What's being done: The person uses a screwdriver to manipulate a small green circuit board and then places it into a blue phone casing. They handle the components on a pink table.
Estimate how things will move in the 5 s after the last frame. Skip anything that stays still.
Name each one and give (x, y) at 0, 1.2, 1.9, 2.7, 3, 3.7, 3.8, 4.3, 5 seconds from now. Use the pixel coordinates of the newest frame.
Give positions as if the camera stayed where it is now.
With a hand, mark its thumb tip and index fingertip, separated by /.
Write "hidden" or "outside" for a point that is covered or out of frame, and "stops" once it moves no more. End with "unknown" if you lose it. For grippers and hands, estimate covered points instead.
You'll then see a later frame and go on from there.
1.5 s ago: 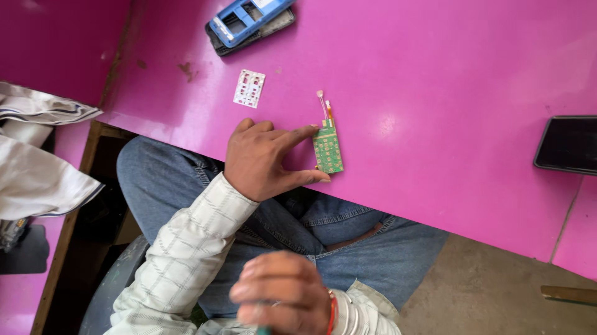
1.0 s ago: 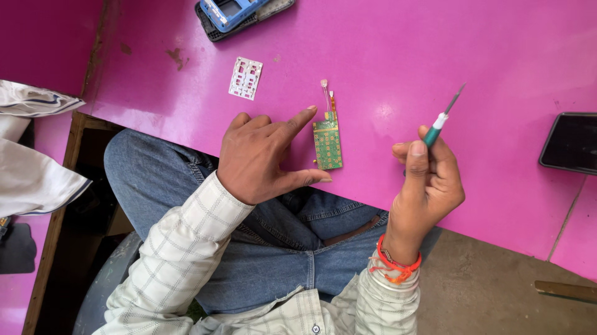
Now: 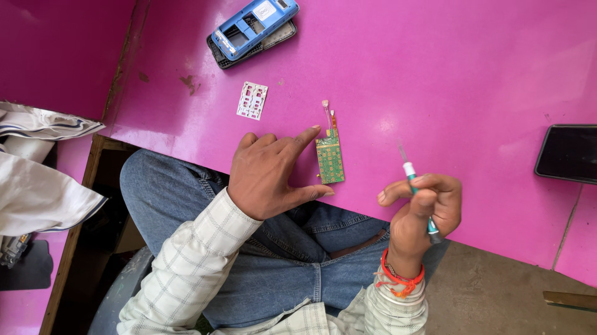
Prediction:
green circuit board: (329, 159) (324, 176) stops
teal precision screwdriver: (418, 191) (373, 202) (373, 207) (372, 198) (375, 197) (374, 201) (374, 198) (373, 206) (371, 208)
left hand: (330, 200)/(316, 124) (315, 207)/(325, 149) stops
right hand: (428, 195)/(422, 176) (350, 190)/(358, 180) (347, 193)/(354, 184) (342, 183)/(348, 175) (342, 183)/(349, 176) (339, 183)/(347, 175) (340, 184)/(348, 177) (339, 195)/(344, 186) (341, 195)/(345, 187)

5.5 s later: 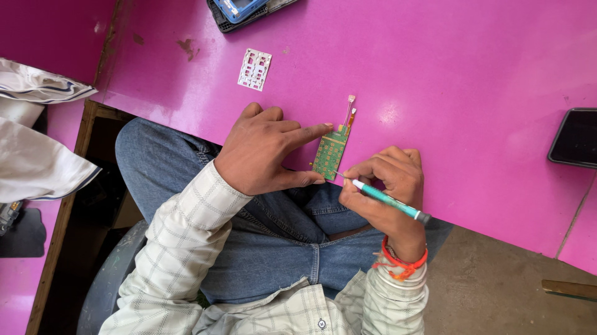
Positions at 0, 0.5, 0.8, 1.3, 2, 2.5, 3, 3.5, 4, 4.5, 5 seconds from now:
green circuit board: (330, 154) (330, 153) (331, 153) (331, 154) (330, 161) (331, 159) (330, 160) (330, 161) (329, 161) (329, 162) (341, 136)
teal precision screwdriver: (379, 195) (382, 197) (381, 198) (382, 195) (379, 192) (376, 190) (371, 194) (369, 196) (371, 200) (371, 195) (366, 182)
left hand: (319, 187)/(331, 123) (320, 185)/(330, 121) (320, 185)/(332, 121) (321, 185)/(331, 121) (316, 192)/(331, 129) (316, 190)/(332, 128) (316, 190)/(333, 128) (314, 191)/(333, 129) (312, 192)/(332, 130) (313, 194)/(332, 132) (308, 165)/(318, 121)
right hand: (348, 181)/(354, 176) (347, 182)/(354, 176) (346, 183)/(350, 179) (348, 179)/(353, 173) (347, 175)/(352, 170) (347, 173)/(352, 166) (338, 182)/(342, 173) (335, 184)/(339, 174) (335, 185)/(338, 174) (333, 183)/(340, 173) (341, 158)/(353, 149)

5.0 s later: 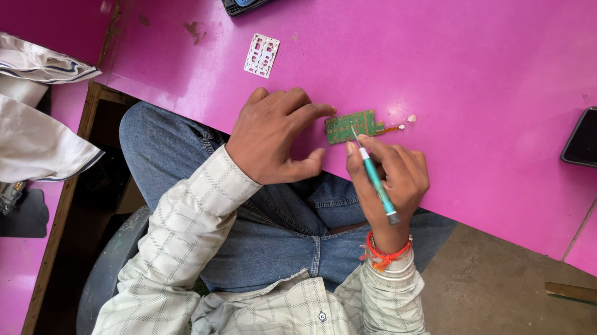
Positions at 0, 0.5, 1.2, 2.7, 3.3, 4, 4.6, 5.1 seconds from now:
teal precision screwdriver: (373, 174) (372, 174) (352, 181) (367, 178) (386, 170) (372, 166) (398, 189) (402, 189)
white keypad membrane sheet: (262, 55) (262, 55) (262, 55) (262, 55) (262, 55) (276, 69) (358, 144) (363, 150)
left hand: (315, 155)/(328, 110) (337, 149)/(323, 120) (333, 150)/(325, 117) (335, 146)/(325, 117) (318, 107)/(297, 72) (276, 81)/(268, 77) (337, 159)/(354, 148) (320, 133)/(332, 115)
right hand: (349, 149)/(361, 141) (357, 156)/(372, 157) (341, 165)/(356, 161) (351, 157)/(368, 157) (376, 155)/(393, 153) (347, 152)/(358, 147) (370, 160)/(393, 174) (373, 164)/(400, 173)

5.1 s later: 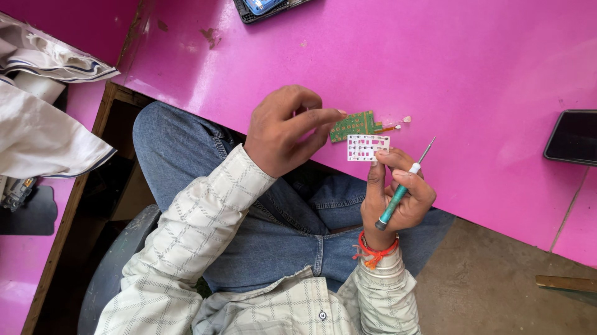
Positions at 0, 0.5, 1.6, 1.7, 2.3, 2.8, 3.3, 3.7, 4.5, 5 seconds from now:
green circuit board: (353, 126) (353, 126) (351, 100) (352, 101) (360, 107) stops
teal precision screwdriver: (404, 186) (390, 191) (402, 142) (402, 144) (408, 142) (407, 145) (407, 142) stops
white keypad membrane sheet: (368, 148) (356, 171) (356, 118) (357, 119) stops
left hand: (328, 130)/(341, 112) (346, 181)/(351, 167) (330, 116)/(346, 90) (328, 120)/(346, 91) (334, 139)/(354, 94) (335, 144)/(353, 98) (337, 143)/(355, 98) (337, 143)/(352, 99) (336, 143)/(351, 103) (335, 142)/(352, 104)
right hand: (376, 162)/(402, 170) (354, 175)/(388, 179) (362, 129)/(393, 124) (363, 132)/(393, 126) (366, 131)/(398, 128) (367, 133)/(399, 128) (367, 131)/(397, 128) (367, 132)/(398, 127) (365, 131)/(396, 126) (362, 132)/(393, 126)

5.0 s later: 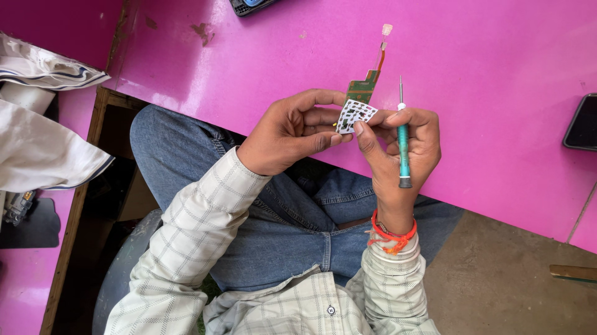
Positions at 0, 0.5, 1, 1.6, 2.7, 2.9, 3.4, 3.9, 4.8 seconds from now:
green circuit board: (355, 103) (355, 105) (356, 105) (356, 106) (360, 116) (360, 119) (355, 123) (354, 124) (337, 134)
white keypad membrane sheet: (355, 117) (355, 118) (355, 117) (355, 118) (356, 125) (357, 128) (352, 130) (351, 131) (336, 142)
left hand: (333, 138)/(347, 98) (332, 137)/(346, 99) (332, 138)/(347, 99) (333, 137)/(348, 101) (336, 144)/(353, 112) (335, 146)/(352, 106) (339, 131)/(351, 118) (339, 134)/(350, 122) (332, 128)/(332, 130)

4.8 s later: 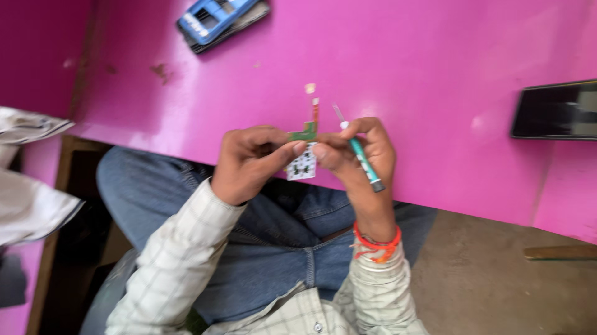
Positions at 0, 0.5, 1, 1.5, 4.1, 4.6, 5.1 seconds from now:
teal precision screwdriver: (357, 149) (362, 148) (399, 156) (545, 191) hidden (542, 16) (519, 137)
black smartphone: (558, 111) (558, 111) (558, 111) (558, 111) hidden (505, 12) (484, 106)
right hand: (317, 151)/(341, 133) (325, 151)/(351, 135) (430, 151)/(391, 132) (582, 164)/(570, 170) unknown

